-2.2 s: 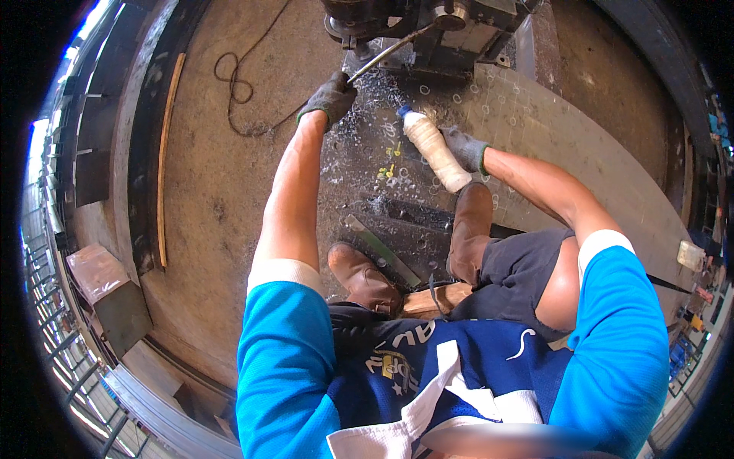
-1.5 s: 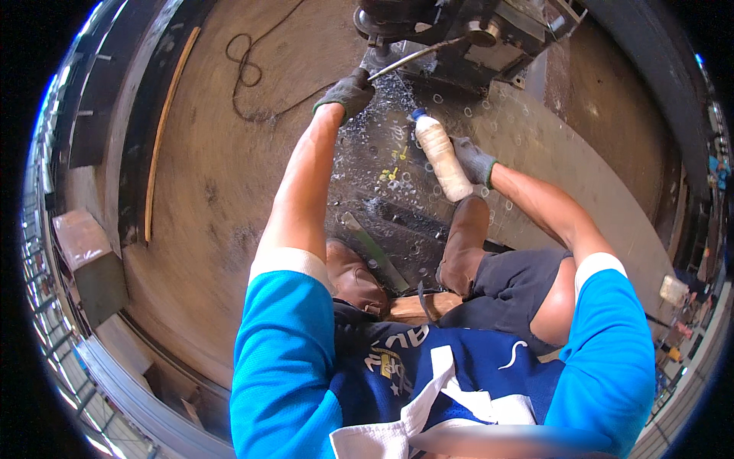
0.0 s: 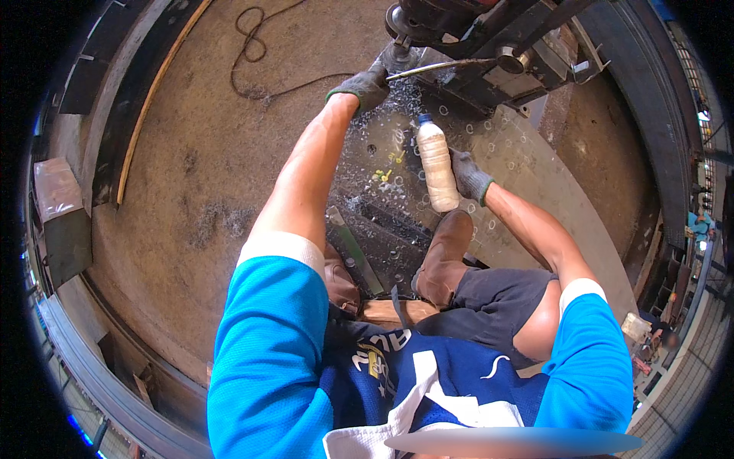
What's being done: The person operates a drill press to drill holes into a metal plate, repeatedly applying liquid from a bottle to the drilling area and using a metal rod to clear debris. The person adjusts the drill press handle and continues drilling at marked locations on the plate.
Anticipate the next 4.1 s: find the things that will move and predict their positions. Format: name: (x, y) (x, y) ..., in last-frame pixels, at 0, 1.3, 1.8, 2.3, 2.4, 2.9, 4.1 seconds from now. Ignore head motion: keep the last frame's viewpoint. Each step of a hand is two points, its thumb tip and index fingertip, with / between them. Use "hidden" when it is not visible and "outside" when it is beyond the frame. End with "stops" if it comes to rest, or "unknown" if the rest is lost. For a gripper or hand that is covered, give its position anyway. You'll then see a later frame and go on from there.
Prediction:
plastic bottle with blue cap: (436, 164) (437, 161) (438, 165) (439, 164) (439, 164) (441, 162) (578, 184)
spoked steel drill feed handle: (445, 64) (445, 64) (444, 64) (444, 64) (445, 64) (448, 64) (512, 59)
left hand: (389, 88)/(384, 78) (391, 87)/(389, 72) (389, 88)/(389, 74) (393, 89)/(391, 76) (393, 89)/(390, 76) (397, 87)/(396, 74) (494, 88)/(481, 81)
right hand: (440, 154)/(430, 154) (441, 146)/(429, 150) (441, 150)/(429, 157) (436, 156)/(430, 157) (435, 155)/(429, 157) (442, 145)/(431, 151) (585, 182)/(581, 176)

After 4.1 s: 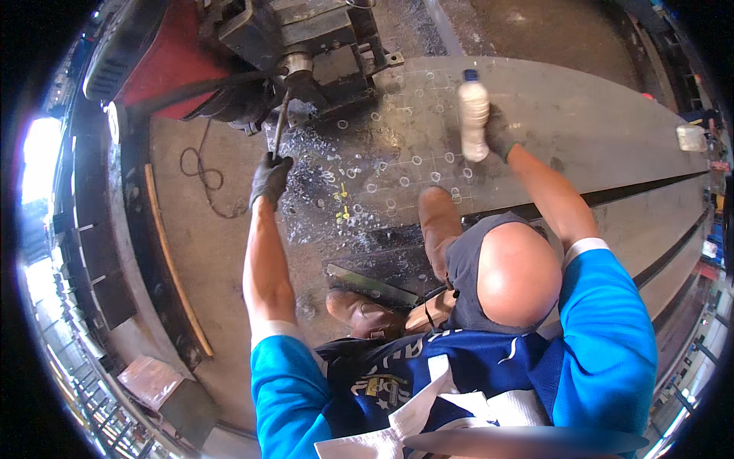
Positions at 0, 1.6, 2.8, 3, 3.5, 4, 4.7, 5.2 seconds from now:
plastic bottle with blue cap: (474, 116) (510, 148) stops
flat metal strip: (372, 285) (372, 285) (372, 285) (373, 284) (361, 282) (266, 168) (272, 156) (272, 179)
spoked steel drill feed handle: (282, 117) (350, 55) (459, 103) (412, 87) (380, 89) (370, 89) (357, 86) (346, 83)
right hand: (476, 108)/(470, 104) (394, 52)/(390, 44) (496, 108)/(489, 99) (457, 95)/(445, 86) (415, 98)/(413, 92) (417, 99)/(411, 94) (403, 94)/(399, 90) (388, 91)/(383, 88)

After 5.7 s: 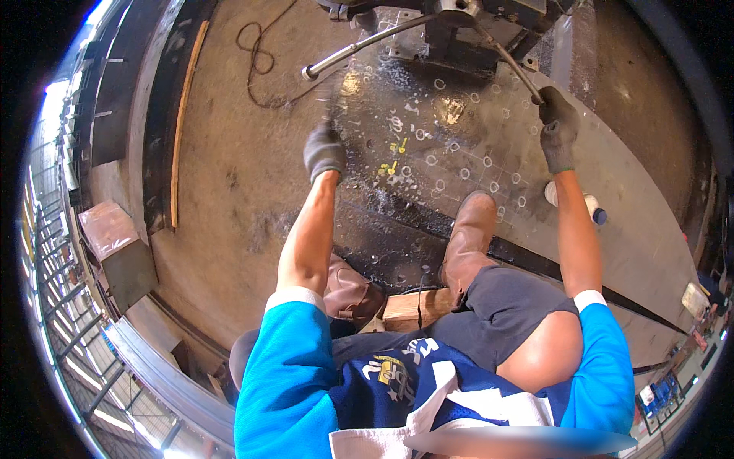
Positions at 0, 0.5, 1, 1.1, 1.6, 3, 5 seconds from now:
flat metal strip: (330, 109) (350, 63) (364, 60) (360, 63) (340, 75) (396, 126) (359, 144)
spoked steel drill feed handle: (510, 62) (498, 57) (497, 51) (498, 50) (518, 58) (534, 114) (567, 189)
red and black drill press: (453, 29) (453, 29) (453, 29) (453, 29) (453, 29) (453, 29) (484, 41)
left hand: (340, 129)/(336, 125) (334, 80)/(334, 81) (341, 75)/(342, 73) (341, 50)/(340, 52) (364, 93)/(367, 92) (365, 200)/(362, 193) unknown
right hand: (541, 100)/(539, 95) (522, 92)/(518, 90) (524, 88)/(520, 82) (522, 87)/(518, 80) (553, 107)/(549, 99) (576, 175)/(574, 162) (607, 269)/(614, 243)

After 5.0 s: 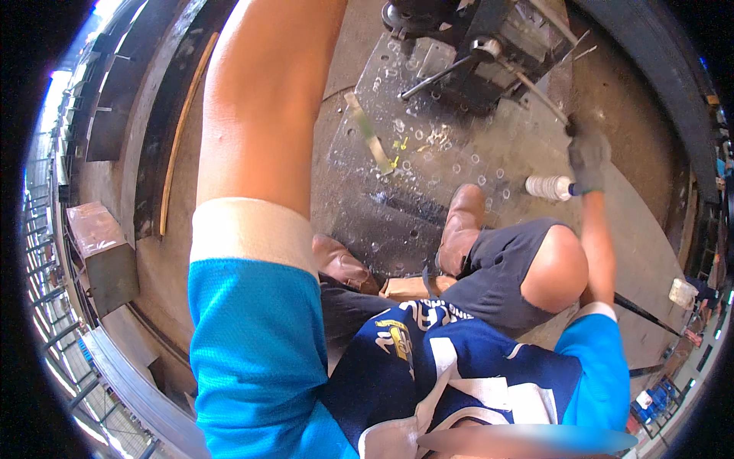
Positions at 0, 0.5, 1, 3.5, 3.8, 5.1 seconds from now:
spoked steel drill feed handle: (533, 88) (536, 89) (565, 81) (539, 83) (543, 86) (594, 53)
red and black drill press: (476, 48) (481, 51) (491, 53) (477, 61) (482, 56) (439, 61)
right hand: (574, 132)/(572, 116) (579, 134)/(578, 123) (617, 118)/(613, 101) (573, 121)/(571, 115) (581, 123)/(577, 115) (632, 130)/(624, 126)

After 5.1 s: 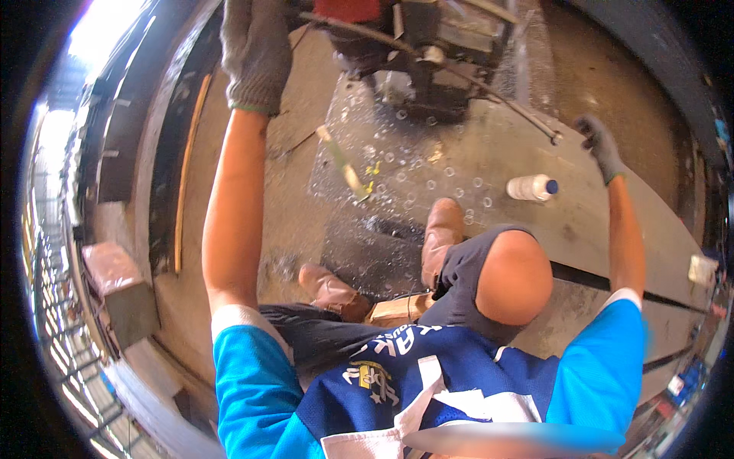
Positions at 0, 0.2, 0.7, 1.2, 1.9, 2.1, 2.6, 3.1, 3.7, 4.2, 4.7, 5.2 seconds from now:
plastic bottle with blue cap: (531, 187) (531, 187) (539, 185) (369, 129) (315, 197) (319, 204) (324, 211) stops
spoked steel drill feed handle: (434, 55) (465, 44) (465, 44) (465, 44) (432, 168) (425, 190) (415, 195) (388, 208) (371, 213) (369, 218) stops
left hand: outside outside (296, 156)/(267, 117) (401, 233)/(359, 150) (266, 236)/(274, 231) (262, 242)/(271, 236) (266, 249)/(271, 243) stops
right hand: (582, 118)/(573, 115) (590, 183)/(577, 167) (577, 215)/(573, 208) (383, 178)/(354, 158) (147, 148)/(145, 146) (165, 154)/(167, 152) (178, 159)/(178, 155) (172, 167)/(173, 162) (173, 172)/(175, 167) stops

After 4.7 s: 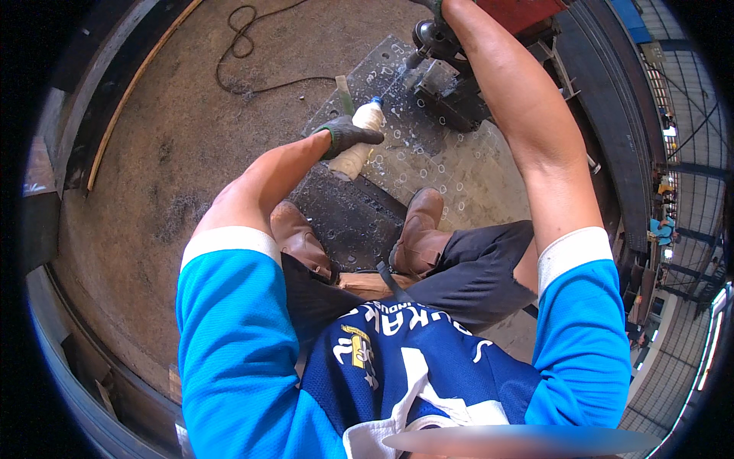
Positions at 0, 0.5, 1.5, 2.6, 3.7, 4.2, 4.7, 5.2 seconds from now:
left hand: (382, 140)/(368, 135) (381, 139)/(368, 135) (378, 139)/(362, 133) (380, 136)/(366, 131) (380, 136)/(366, 132) (385, 132)/(379, 124) (382, 136)/(374, 126) (377, 138)/(365, 134)

